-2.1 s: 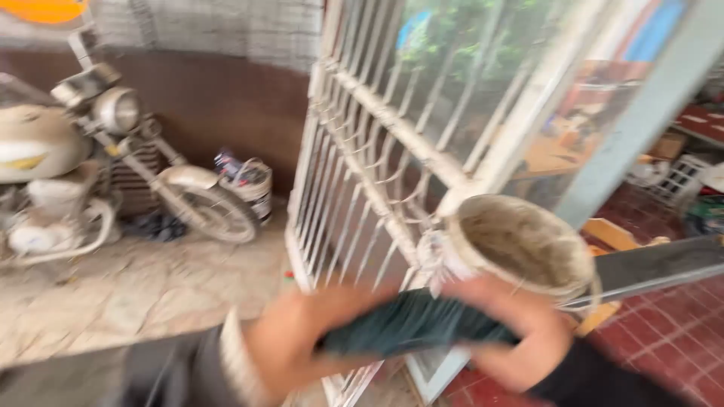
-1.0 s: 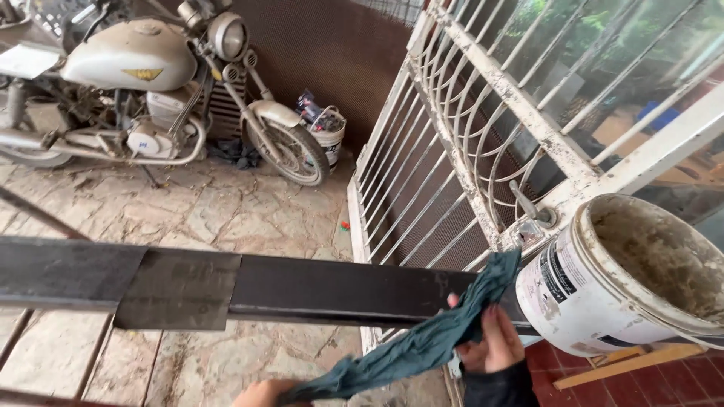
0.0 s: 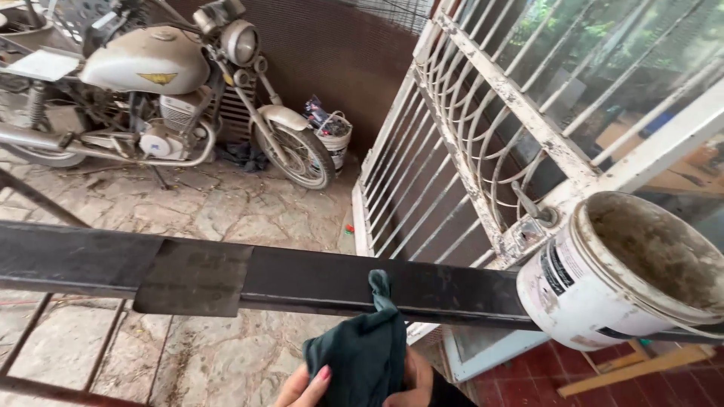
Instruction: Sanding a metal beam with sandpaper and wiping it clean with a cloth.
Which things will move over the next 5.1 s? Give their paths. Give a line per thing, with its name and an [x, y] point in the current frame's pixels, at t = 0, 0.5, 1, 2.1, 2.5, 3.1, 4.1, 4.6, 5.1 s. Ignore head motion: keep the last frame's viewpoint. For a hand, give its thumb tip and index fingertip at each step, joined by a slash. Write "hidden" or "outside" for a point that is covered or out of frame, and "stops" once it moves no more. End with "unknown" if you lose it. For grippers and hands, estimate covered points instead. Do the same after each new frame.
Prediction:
dark green cloth: [362, 353] [388, 368] [431, 301] [358, 293] [297, 291] [310, 281] [128, 269] [249, 287] [53, 275]
dark sandpaper sheet: [195, 278] [195, 278] [195, 278] [195, 278] [195, 278] [195, 278] [529, 310] [462, 272] [361, 293]
left hand: [331, 376]/[329, 357] [338, 367]/[325, 359] [380, 269]/[350, 276] [403, 327]/[376, 262] [340, 298]/[305, 255] [353, 312]/[302, 259] [171, 283]/[152, 245] [341, 315]/[329, 263] [122, 280]/[77, 242]
right hand: [385, 400]/[362, 341] [487, 401]/[490, 374] [511, 263]/[522, 254] [534, 316]/[536, 304] [510, 305]/[507, 295] [185, 340]/[188, 310] [544, 331]/[545, 324] [479, 312]/[490, 290] [385, 297]/[384, 270]

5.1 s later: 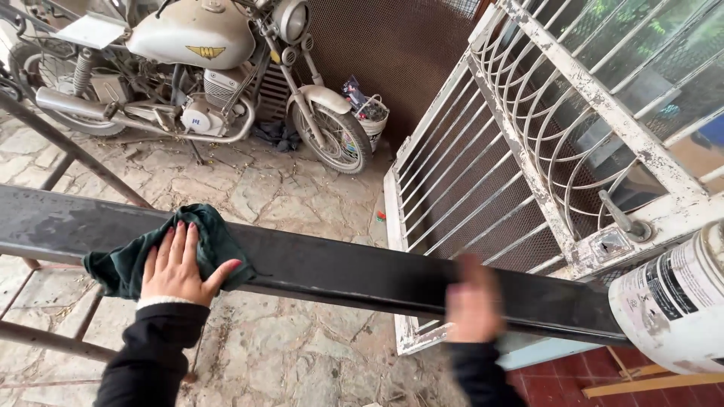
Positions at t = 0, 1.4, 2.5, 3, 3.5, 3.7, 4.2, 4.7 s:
dark green cloth: [172, 256] [177, 248] [176, 243] [188, 241] [202, 248] stops
dark sandpaper sheet: [458, 292] [348, 289] [312, 274] [424, 294] [394, 275] [375, 299] [405, 278] [353, 292]
left hand: [233, 264]/[188, 224] [237, 267]/[190, 222] [216, 262]/[186, 220] [214, 271]/[192, 222] [217, 271]/[197, 232] [217, 273]/[194, 233] [217, 279]/[192, 237] [214, 274]/[190, 234]
right hand: [484, 298]/[481, 271] [288, 332]/[322, 260] [251, 317]/[290, 246] [373, 270]/[414, 258] [338, 265]/[394, 246] [316, 296]/[366, 260] [342, 269]/[392, 247] [287, 310]/[342, 253]

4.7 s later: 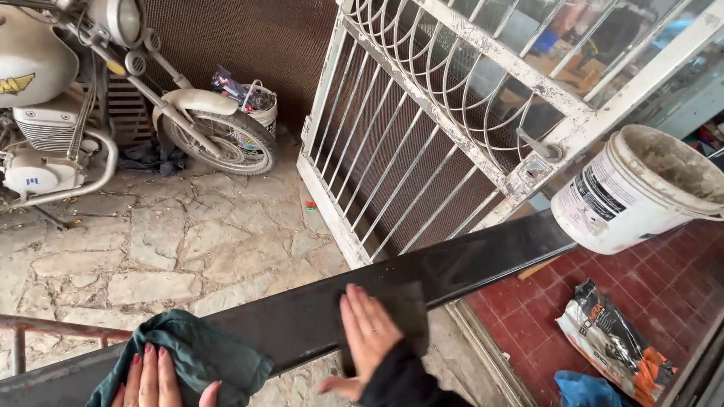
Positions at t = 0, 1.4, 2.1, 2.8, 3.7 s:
dark green cloth: [183, 362] [184, 359] [189, 352] stops
dark sandpaper sheet: [387, 323] [417, 288] [440, 276] [482, 280] [434, 280]
left hand: [220, 378]/[163, 350] [219, 372]/[167, 348] [215, 370]/[165, 347] [218, 366]/[167, 341] [204, 377]/[169, 348]
right hand: [330, 375]/[356, 289] [367, 342]/[383, 266] [392, 301]/[399, 257] [412, 271]/[450, 240] [380, 275]/[410, 255]

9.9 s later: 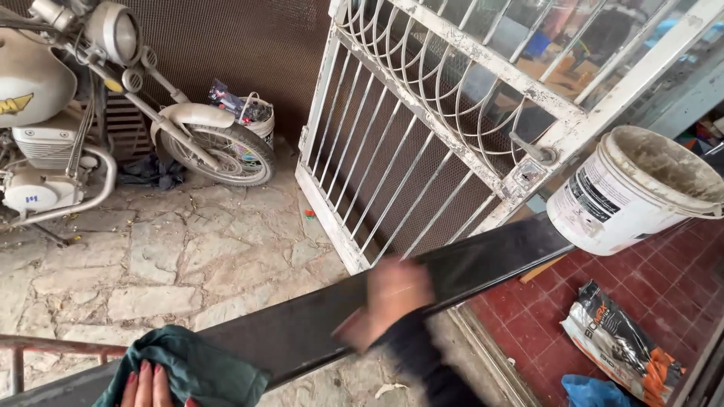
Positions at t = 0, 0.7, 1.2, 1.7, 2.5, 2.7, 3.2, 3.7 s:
dark green cloth: [183, 369] outside outside outside outside outside outside outside
dark sandpaper sheet: [390, 303] [291, 372] [331, 327] [252, 401] [258, 401] outside [260, 401] [281, 389]
left hand: [190, 392]/[159, 366] outside/[67, 404] outside/[72, 405] outside/[72, 405] outside/[74, 404] outside/[74, 402] outside/[65, 402] outside/[79, 398]
right hand: [378, 285]/[402, 268] [274, 389]/[289, 315] [273, 363]/[329, 285] outside/[275, 333] [292, 352]/[285, 322] outside/[260, 345] outside/[277, 340] outside/[304, 333]

